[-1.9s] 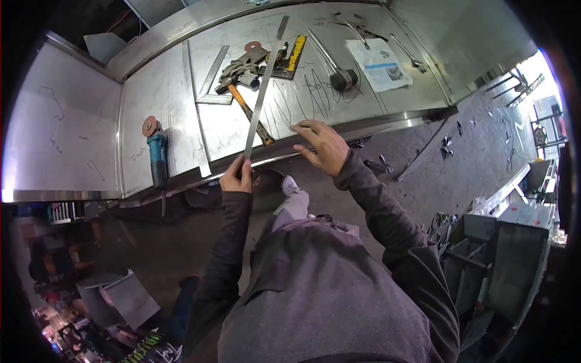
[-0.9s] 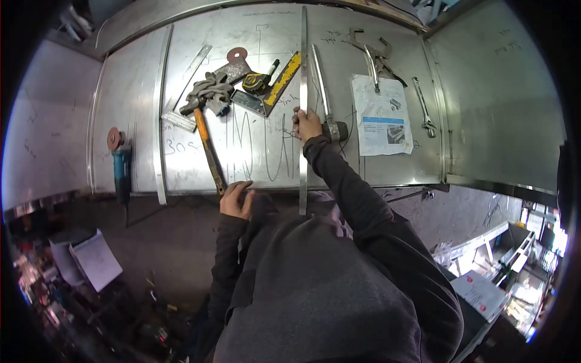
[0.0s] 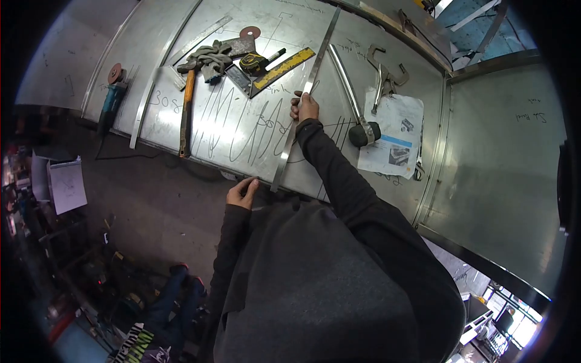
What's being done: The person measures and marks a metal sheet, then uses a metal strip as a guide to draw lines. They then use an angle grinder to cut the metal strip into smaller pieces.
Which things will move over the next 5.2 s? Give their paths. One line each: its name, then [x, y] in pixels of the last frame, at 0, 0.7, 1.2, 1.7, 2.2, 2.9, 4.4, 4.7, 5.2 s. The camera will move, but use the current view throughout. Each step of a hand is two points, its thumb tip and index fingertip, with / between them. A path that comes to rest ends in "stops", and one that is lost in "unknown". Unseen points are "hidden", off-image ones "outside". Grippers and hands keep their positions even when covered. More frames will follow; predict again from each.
narrow metal strip: [307, 93] [296, 75] [309, 74] [302, 80] [298, 97] [289, 101] [292, 93] [293, 88] [301, 84]
left hand: [256, 181]/[255, 179] [271, 173]/[264, 165] [276, 161]/[274, 157] [283, 154]/[279, 155] [275, 154]/[273, 152] [205, 166]/[205, 165] [208, 180]/[210, 178] [187, 164]/[190, 164] [138, 115]/[133, 110]
right hand: [305, 93]/[295, 93] [285, 105]/[279, 109] [293, 98]/[303, 77] [296, 90]/[302, 70] [300, 89]/[302, 73] [292, 86]/[293, 77] [289, 87]/[297, 66] [292, 87]/[300, 67] [297, 90]/[303, 68]

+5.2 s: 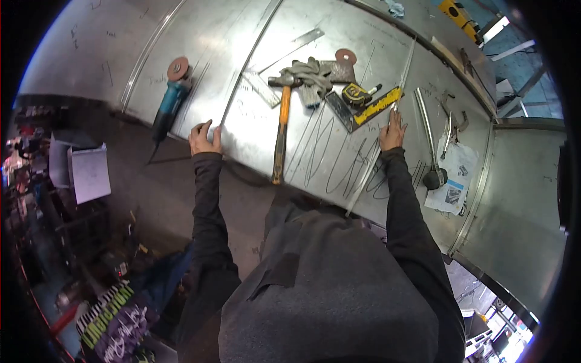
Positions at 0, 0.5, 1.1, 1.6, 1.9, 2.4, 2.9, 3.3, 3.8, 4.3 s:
narrow metal strip: [390, 123] [388, 126] [390, 123] [401, 146] [359, 210] [340, 249] [373, 230] [417, 203] [355, 181] [280, 171]
wider metal strip: [247, 62] [247, 62] [247, 62] [247, 62] [247, 62] [257, 87] hidden hidden hidden [259, 86]
white marker pen: [373, 91] [373, 91] [373, 91] [373, 91] [373, 91] [373, 91] [389, 92] [404, 94] [296, 206] [208, 196]
left hand: [218, 128]/[210, 120] [222, 106]/[215, 96] [200, 133]/[195, 127] [163, 189]/[162, 185] [202, 144]/[198, 133] [263, 131]/[259, 123] [371, 99]/[364, 86] [404, 101]/[403, 98] [293, 210]/[307, 201] [204, 186]/[209, 198]
right hand: [386, 127]/[394, 108] [387, 128]/[396, 109] [387, 127]/[394, 109] [401, 145]/[412, 135] [354, 218]/[364, 212] [314, 277]/[319, 275] [356, 253]/[361, 255] [366, 257]/[359, 255] [339, 203]/[322, 197] [281, 186]/[257, 196]

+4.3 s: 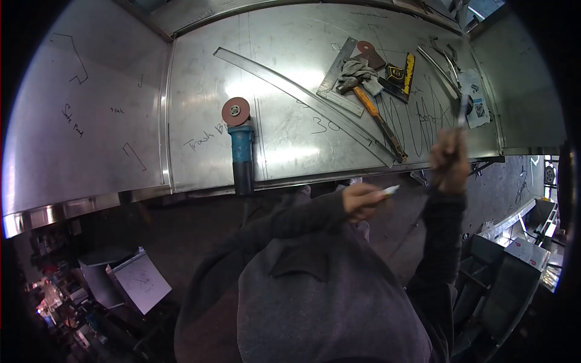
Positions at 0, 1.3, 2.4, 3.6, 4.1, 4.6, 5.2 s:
narrow metal strip: [461, 123] [321, 118] [324, 119] [316, 111] [317, 111] [317, 111] [310, 108]
white marker pen: [385, 192] [302, 97] [376, 134] [375, 157] [375, 157] [375, 155] [350, 144]
left hand: [378, 186]/[383, 196] [316, 106]/[301, 97] [383, 136]/[388, 104] [393, 162]/[388, 157] [393, 162]/[388, 156] [392, 161]/[388, 156] [369, 148]/[366, 143]
right hand: [466, 131]/[453, 148] [403, 179]/[407, 169] [398, 169]/[391, 174] [391, 164]/[385, 171] stops

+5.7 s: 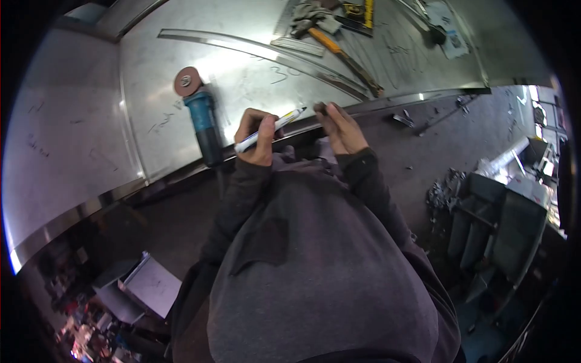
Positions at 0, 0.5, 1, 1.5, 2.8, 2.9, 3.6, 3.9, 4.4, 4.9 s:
narrow metal strip: [271, 55] [271, 55] [271, 55] [243, 50] [167, 147] [182, 114] [218, 111] [218, 117] [217, 120] [221, 112]
white marker pen: [271, 128] [296, 138] [348, 51] [362, 36] stops
teal angle grinder: [201, 113] [201, 113] [201, 113] [198, 106] [227, 259] [226, 249] [214, 204] [220, 199] [214, 202] [211, 197]
left hand: [269, 117]/[273, 122] [311, 129]/[305, 128] [259, 85]/[239, 66] [214, 110]/[184, 116] [234, 261]/[228, 251] [234, 240]/[225, 245] [225, 200]/[212, 209] [232, 195]/[218, 208] [225, 197]/[212, 210] [222, 192]/[204, 202]
right hand: [332, 109]/[325, 106] [331, 105]/[321, 101] [373, 43]/[370, 41] [323, 91]/[306, 80] [163, 218]/[161, 217] [155, 200]/[155, 193] [185, 176]/[186, 168] [188, 177]/[190, 163] [189, 182]/[189, 167] [191, 176]/[190, 164]

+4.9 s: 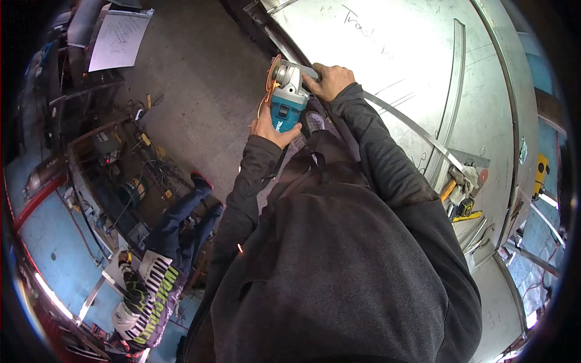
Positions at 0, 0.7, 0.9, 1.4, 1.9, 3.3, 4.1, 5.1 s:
narrow metal strip: [386, 106] [390, 108] [390, 107] [390, 108] [394, 110] [376, 166] [390, 134] [393, 134]
teal angle grinder: [286, 110] [289, 108] [287, 110] [287, 110] [280, 115] [199, 101] [265, 120] [280, 118]
left hand: [298, 125]/[276, 100] [305, 125]/[283, 104] [301, 126]/[280, 105] [298, 129]/[278, 109] [293, 134]/[275, 113] [197, 114]/[216, 104] [273, 136]/[258, 112] [289, 137]/[270, 113]
right hand: [304, 76]/[316, 67] [305, 78]/[314, 69] [303, 76]/[314, 68] [304, 77]/[314, 68] [307, 81]/[314, 66] [295, 119]/[311, 108] [310, 83]/[323, 77] [308, 82]/[320, 74]

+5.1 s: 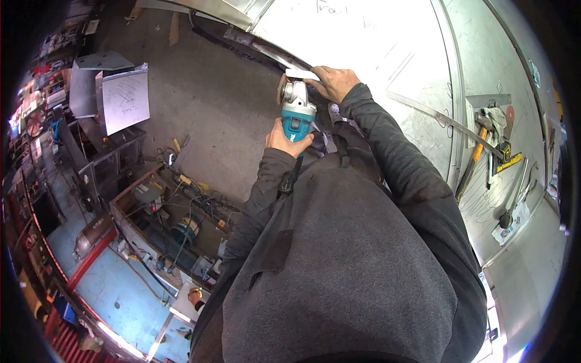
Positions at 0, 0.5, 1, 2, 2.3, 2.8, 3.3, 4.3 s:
narrow metal strip: [405, 101] [408, 102] [409, 101] [408, 101] [408, 101] [406, 103] [397, 100] [404, 131]
teal angle grinder: [296, 123] [296, 122] [295, 122] [296, 118] [297, 116] [236, 127] [214, 112] [218, 139]
left hand: [311, 137]/[286, 121] [312, 138]/[287, 119] [310, 136]/[288, 119] [309, 132]/[292, 116] [310, 130]/[293, 114] [257, 139]/[247, 117] [216, 130]/[224, 99] [208, 159]/[231, 134]
right hand: [309, 81]/[317, 69] [310, 81]/[316, 69] [310, 81]/[316, 68] [312, 82]/[317, 69] [314, 84]/[317, 70] [307, 85]/[315, 72] [318, 89]/[328, 77] [328, 104]/[336, 108]

